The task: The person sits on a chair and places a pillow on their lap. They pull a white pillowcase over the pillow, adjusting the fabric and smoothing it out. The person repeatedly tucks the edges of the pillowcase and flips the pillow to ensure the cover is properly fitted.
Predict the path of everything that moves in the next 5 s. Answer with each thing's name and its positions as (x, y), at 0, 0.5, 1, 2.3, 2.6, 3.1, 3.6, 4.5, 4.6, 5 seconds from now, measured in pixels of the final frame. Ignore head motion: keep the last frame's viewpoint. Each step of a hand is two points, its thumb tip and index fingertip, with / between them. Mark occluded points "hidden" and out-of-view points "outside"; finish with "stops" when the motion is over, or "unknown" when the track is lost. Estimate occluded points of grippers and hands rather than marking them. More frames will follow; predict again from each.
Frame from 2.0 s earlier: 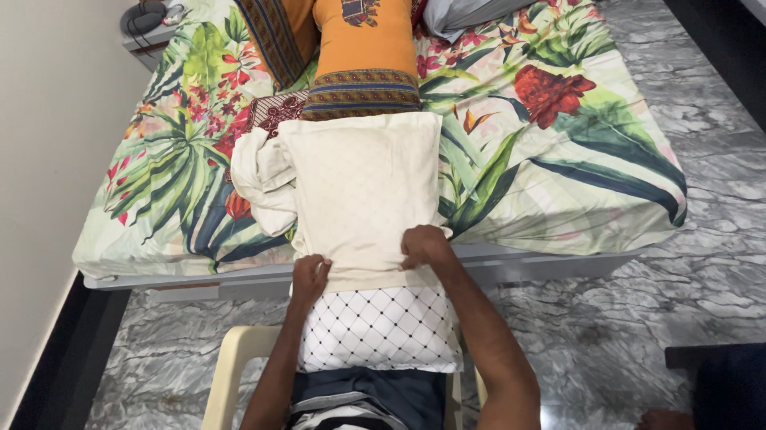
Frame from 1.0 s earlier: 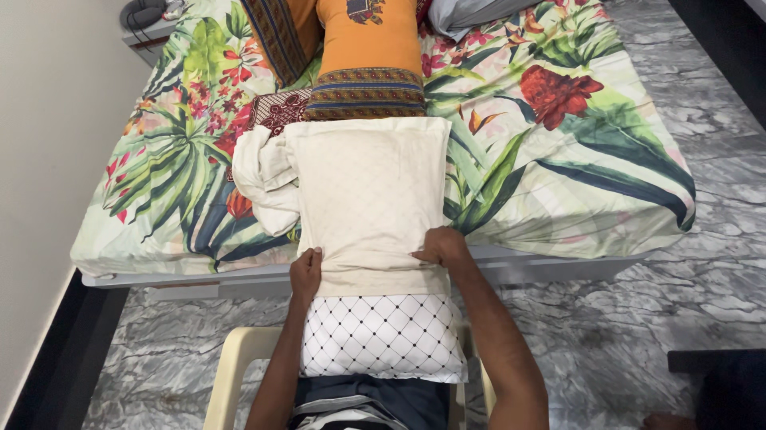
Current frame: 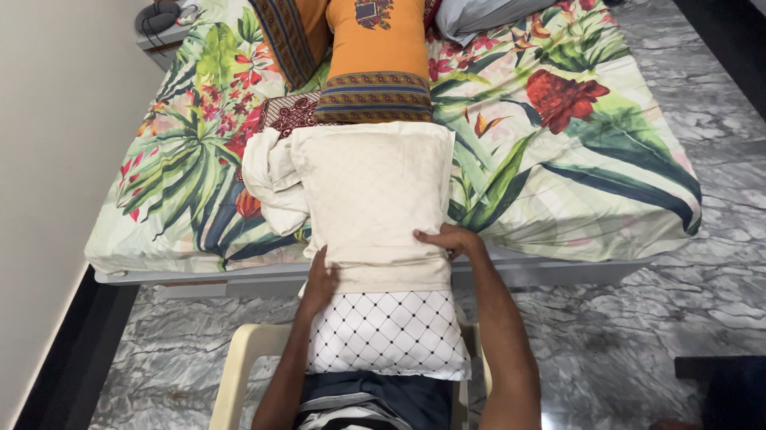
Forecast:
floral and cream pillowcase: (378, 208) (344, 157) (381, 196) (375, 204) (372, 203) (376, 201) (374, 203) (375, 208) stops
white diamond-patterned pillow: (387, 331) (375, 290) (392, 314) (390, 323) (389, 320) (390, 321) (390, 323) (392, 326) (392, 328) (392, 335)
left hand: (336, 260)/(318, 243) (334, 248)/(322, 240) (328, 246)/(320, 238) (353, 243)/(348, 246) (356, 240)/(352, 235) (349, 234)/(349, 233) (357, 248)/(346, 239) (346, 258)/(338, 253) (349, 259)/(343, 259) (346, 267)/(341, 280)
right hand: (415, 230)/(438, 236) (381, 214)/(367, 183) (345, 254)/(345, 241) (371, 248)/(374, 243) (389, 228)/(389, 215) (389, 223)/(393, 222) (390, 235)/(392, 225) (419, 217)/(423, 216) (421, 221)/(427, 221) (419, 238)/(430, 235)

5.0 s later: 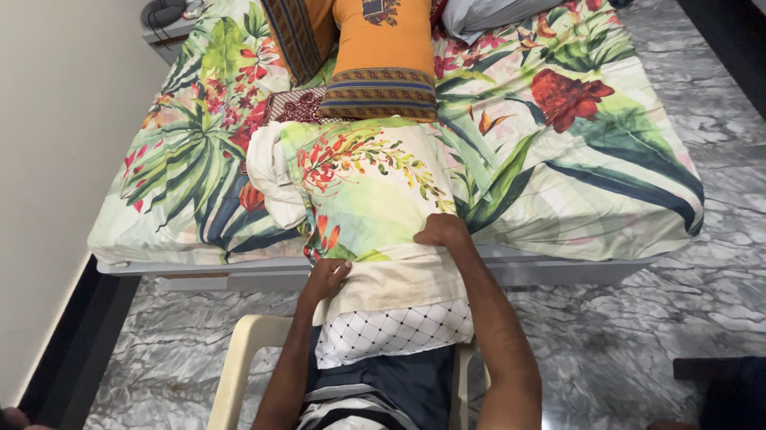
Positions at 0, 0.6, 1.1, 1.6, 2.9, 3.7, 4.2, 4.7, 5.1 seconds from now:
floral and cream pillowcase: (378, 209) (378, 209) (380, 209) (368, 197) (362, 178) (362, 185) stops
white diamond-patterned pillow: (394, 331) (393, 329) (395, 329) (391, 318) (390, 293) (392, 300) stops
left hand: (349, 263)/(344, 276) (358, 265)/(351, 264) (332, 248)/(330, 254) (310, 225)/(316, 237) (353, 237)/(348, 242) (325, 240)/(328, 254) (348, 241)/(339, 244) (330, 235)/(319, 237) (315, 221)/(315, 224)
right hand: (422, 235)/(433, 233) (453, 228)/(453, 227) (425, 210)/(444, 213) (398, 201)/(410, 195) (391, 234)/(403, 233) (407, 229)/(418, 228) (421, 227)/(430, 227) (417, 213)/(429, 191) (424, 201)/(431, 189)

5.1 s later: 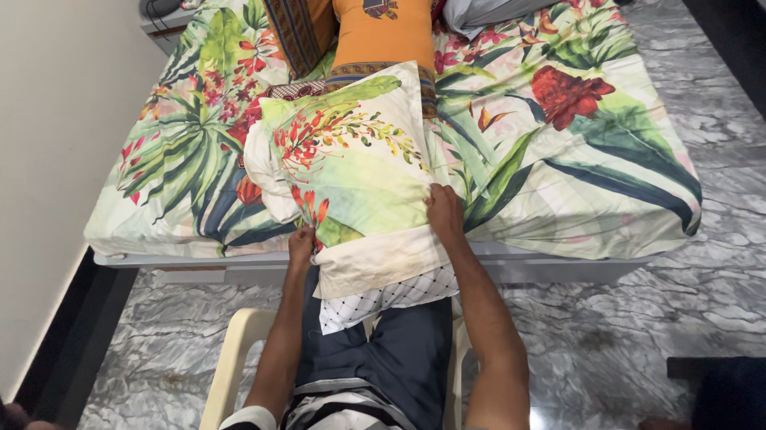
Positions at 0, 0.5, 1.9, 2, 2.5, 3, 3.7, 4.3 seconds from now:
left hand: (314, 218)/(314, 221) (311, 226)/(319, 235) (339, 245)/(331, 239) (338, 248)/(335, 249) (349, 247)/(342, 229) (352, 228)/(351, 227) (343, 234)/(346, 230) (345, 206)/(322, 192)
right hand: (424, 200)/(432, 187) (432, 198)/(432, 197) (410, 219)/(411, 218) (412, 222)/(413, 223) (390, 218)/(388, 202) (400, 221)/(399, 219) (373, 220)/(377, 219) (377, 226)/(387, 228)

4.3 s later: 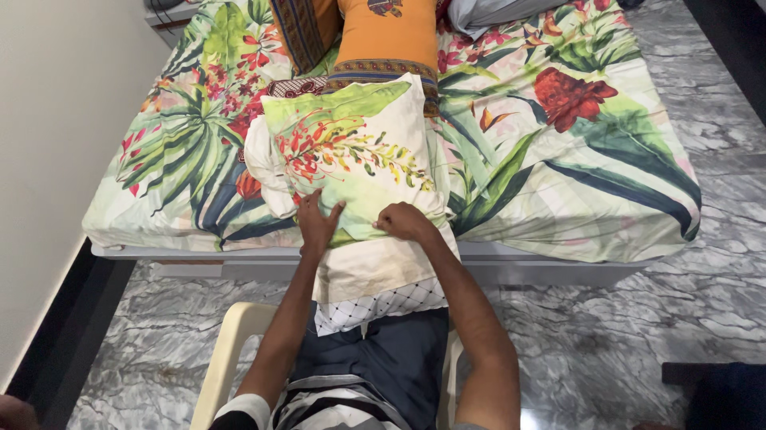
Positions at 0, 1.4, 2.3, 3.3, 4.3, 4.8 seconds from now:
floral and cream pillowcase: (363, 191) (362, 222) (365, 228) (364, 230) (364, 242) (361, 235)
white diamond-patterned pillow: (379, 306) (371, 343) (367, 350) (365, 351) (365, 374) (370, 363)
left hand: (343, 203)/(320, 189) (298, 219)/(309, 215) (293, 197)/(291, 212) (298, 194)/(292, 205) (301, 213)/(300, 228) (293, 223)/(302, 229)
right hand: (374, 224)/(384, 226) (426, 226)/(435, 236) (431, 196)/(437, 207) (431, 190)/(438, 197) (429, 202)/(451, 197) (434, 204)/(440, 211)

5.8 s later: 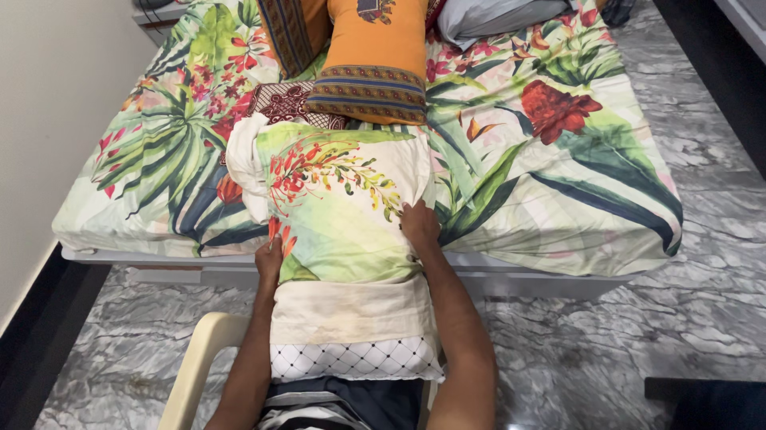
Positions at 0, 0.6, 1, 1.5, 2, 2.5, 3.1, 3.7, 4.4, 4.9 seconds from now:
floral and cream pillowcase: (348, 229) (350, 227) (350, 229) (350, 227) (351, 229) (349, 238) (354, 258) (348, 258) (347, 252) (354, 167)
white diamond-patterned pillow: (353, 360) (353, 357) (347, 358) (346, 359) (341, 363) (343, 369) (331, 398) (329, 398) (337, 390) (357, 285)
left hand: (279, 229)/(287, 238) (340, 209)/(329, 185) (329, 220)/(314, 196) (293, 218)/(282, 213) (336, 197)/(323, 175) (309, 217)/(292, 209) (315, 177)/(312, 161) (323, 204)/(306, 181) (302, 212)/(288, 211) (334, 199)/(313, 178)
right hand: (404, 205)/(418, 209) (332, 218)/(346, 186) (368, 206)/(394, 180) (376, 191)/(405, 166) (344, 192)/(368, 167) (386, 212)/(414, 215) (325, 179)/(332, 152) (387, 191)/(414, 182) (383, 205)/(403, 217) (380, 203)/(395, 181)

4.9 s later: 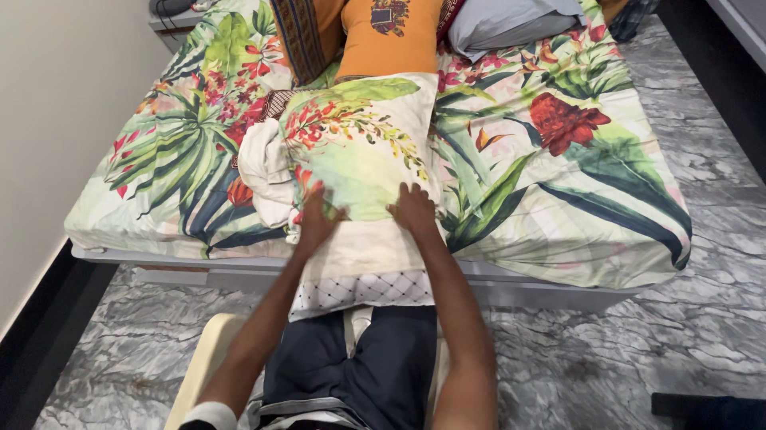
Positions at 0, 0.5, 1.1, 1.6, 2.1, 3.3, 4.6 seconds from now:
floral and cream pillowcase: (363, 174) (362, 182) (365, 187) (366, 191) (364, 175) (369, 192) (370, 200)
white diamond-patterned pillow: (363, 291) (371, 298) (377, 304) (374, 302) (370, 286) (381, 306) (373, 312)
left hand: (342, 205)/(322, 184) (346, 238)/(343, 242) (354, 246)/(343, 243) (327, 232)/(318, 246) (314, 209)/(313, 202) (379, 269)/(363, 264) (341, 260)/(329, 267)
right hand: (388, 210)/(403, 189) (376, 239)/(385, 236) (389, 235)/(409, 225) (400, 236)/(420, 233) (401, 196)/(416, 197) (423, 242)/(424, 235) (373, 275)/(384, 265)

